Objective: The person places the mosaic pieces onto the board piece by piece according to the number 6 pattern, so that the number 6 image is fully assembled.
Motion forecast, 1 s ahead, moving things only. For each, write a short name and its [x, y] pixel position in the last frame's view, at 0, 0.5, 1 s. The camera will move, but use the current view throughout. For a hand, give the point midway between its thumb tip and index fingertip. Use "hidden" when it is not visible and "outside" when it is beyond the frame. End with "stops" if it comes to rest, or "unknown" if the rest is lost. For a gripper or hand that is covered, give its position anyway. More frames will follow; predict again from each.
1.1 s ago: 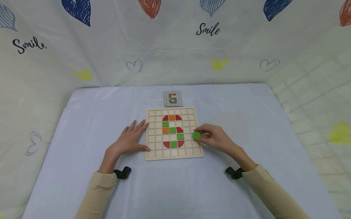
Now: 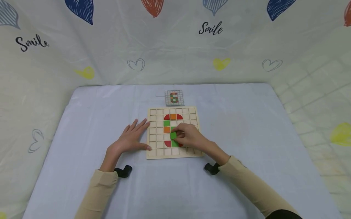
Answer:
right hand: [178, 137] [172, 138] [170, 138]

